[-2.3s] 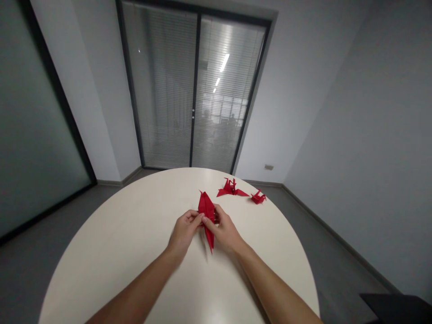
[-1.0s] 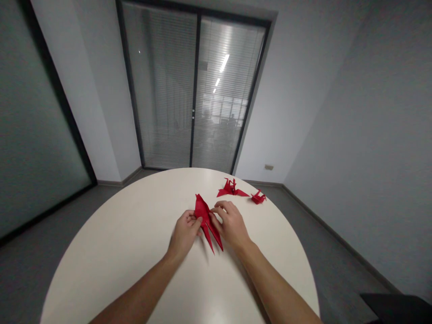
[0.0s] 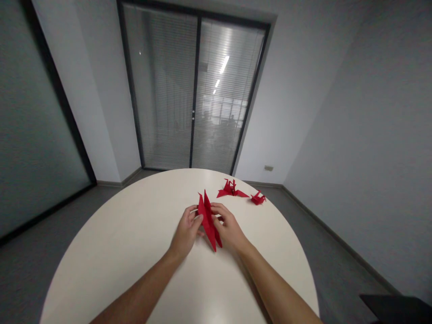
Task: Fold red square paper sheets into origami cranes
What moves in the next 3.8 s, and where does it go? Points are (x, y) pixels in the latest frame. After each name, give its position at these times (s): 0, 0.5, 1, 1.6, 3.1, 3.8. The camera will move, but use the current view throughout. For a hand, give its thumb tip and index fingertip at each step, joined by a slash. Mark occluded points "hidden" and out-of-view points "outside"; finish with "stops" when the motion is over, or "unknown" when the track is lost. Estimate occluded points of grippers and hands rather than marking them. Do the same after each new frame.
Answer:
red origami paper: (208, 220) (206, 218) (206, 217) (212, 220) (216, 210) (214, 214)
left hand: (203, 213)/(200, 207) (206, 217)/(202, 216) (205, 217)/(202, 219) (203, 214)/(201, 215) (212, 219)/(203, 217) (216, 229)/(215, 221)
right hand: (212, 215)/(204, 210) (207, 218)/(211, 219) (213, 223)/(216, 218) (216, 211)/(218, 212) (214, 215)/(212, 209) (216, 214)/(212, 213)

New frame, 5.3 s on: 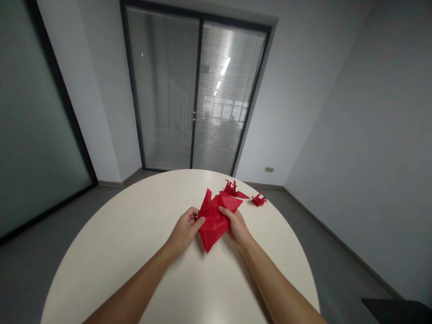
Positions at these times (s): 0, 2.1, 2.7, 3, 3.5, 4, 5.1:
red origami paper: (215, 220) (187, 201) (205, 205) (204, 212) (210, 223) (210, 230) (208, 226)
left hand: (207, 218)/(201, 220) (196, 212)/(192, 210) (209, 223)/(207, 216) (204, 218)/(199, 206) (205, 218)/(204, 212) (206, 219)/(205, 221) (197, 213)/(196, 219)

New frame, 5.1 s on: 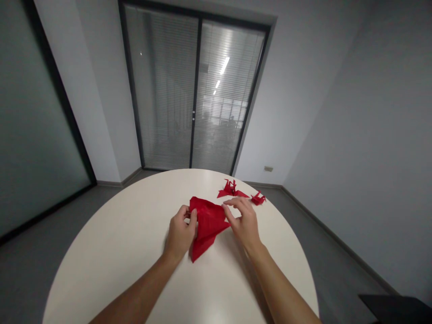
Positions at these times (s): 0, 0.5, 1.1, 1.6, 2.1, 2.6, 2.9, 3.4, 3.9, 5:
red origami paper: (207, 224) (210, 217) (203, 239) (203, 238) (208, 239) (210, 239) (207, 239) (202, 235) (202, 231) (198, 230)
red paper crane: (258, 199) (258, 199) (258, 199) (258, 199) (258, 199) (258, 199) (258, 199) (258, 199) (253, 199) (237, 190)
left hand: (197, 211)/(196, 217) (195, 212)/(200, 209) (206, 218)/(204, 216) (200, 215)/(203, 214) (194, 213)/(190, 218) (192, 221)/(197, 210) (203, 232)/(204, 217) (215, 276)/(223, 242) (217, 276)/(224, 254) (180, 215)/(174, 202)
right hand: (225, 206)/(223, 208) (207, 223)/(203, 218) (213, 229)/(214, 226) (216, 222)/(212, 211) (224, 215)/(226, 213) (199, 233)/(197, 219) (206, 232)/(211, 215) (224, 218)/(221, 215) (245, 208)/(243, 200) (233, 199)/(249, 182)

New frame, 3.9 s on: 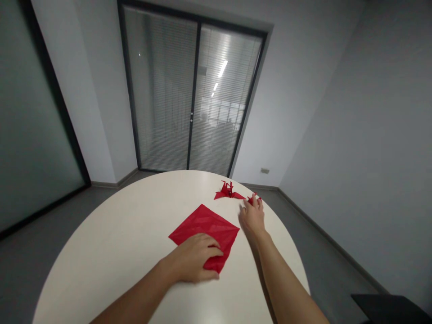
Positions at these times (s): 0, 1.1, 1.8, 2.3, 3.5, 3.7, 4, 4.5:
red paper crane: (254, 201) (241, 192) (208, 220) (203, 216) (211, 213) stops
left hand: (219, 280)/(225, 257) (180, 217)/(174, 203) (206, 214)/(207, 217) (195, 207)/(200, 206) (203, 212)/(204, 207) (204, 213)/(206, 207) (204, 213)/(207, 206) (203, 223)/(214, 220)
right hand: (245, 209)/(243, 202) (235, 201)/(250, 184) (217, 222)/(209, 207) (216, 224)/(206, 219) (209, 221)/(211, 219) (207, 221)/(212, 218) (209, 220)/(206, 218) (214, 214)/(212, 221)

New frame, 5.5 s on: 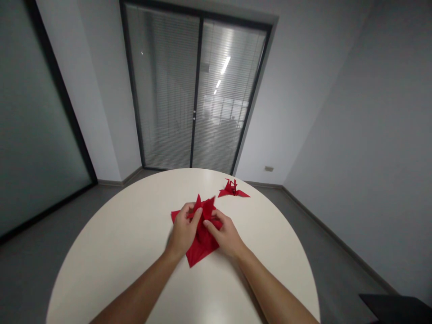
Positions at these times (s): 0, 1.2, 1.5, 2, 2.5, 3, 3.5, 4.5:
red paper crane: (206, 212) (207, 213) (210, 222) (213, 228) (211, 227) (212, 226) (212, 226) (204, 208)
left hand: (202, 208)/(201, 210) (203, 210)/(200, 215) (207, 213)/(204, 218) (210, 214)/(207, 220) (210, 214)/(208, 219) (204, 209)/(203, 215) (206, 211)/(204, 214) (206, 210)/(204, 211)
right hand: (205, 219)/(203, 218) (207, 223)/(212, 225) (209, 223)/(208, 221) (210, 225)/(207, 218) (210, 223)/(206, 218) (211, 222)/(213, 220) (211, 227)/(211, 221) (212, 219)/(205, 210)

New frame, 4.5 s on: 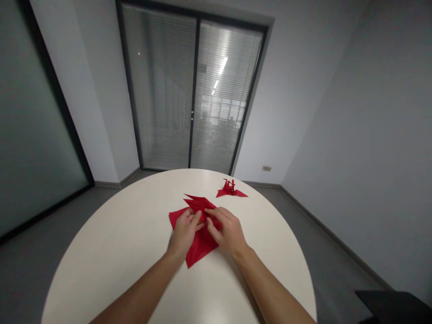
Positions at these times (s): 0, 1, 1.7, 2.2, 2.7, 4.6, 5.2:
red paper crane: (202, 208) (204, 214) (205, 218) (201, 209) (196, 208) (200, 215) (196, 216)
left hand: (204, 211)/(202, 211) (202, 213)/(201, 211) (198, 211)/(198, 210) (198, 210)/(192, 204) unknown
right hand: (210, 219)/(203, 210) (213, 214)/(207, 209) (217, 210)/(214, 212) (214, 219)/(206, 210) (218, 220)/(207, 205) (211, 219)/(206, 207) (211, 220)/(204, 211)

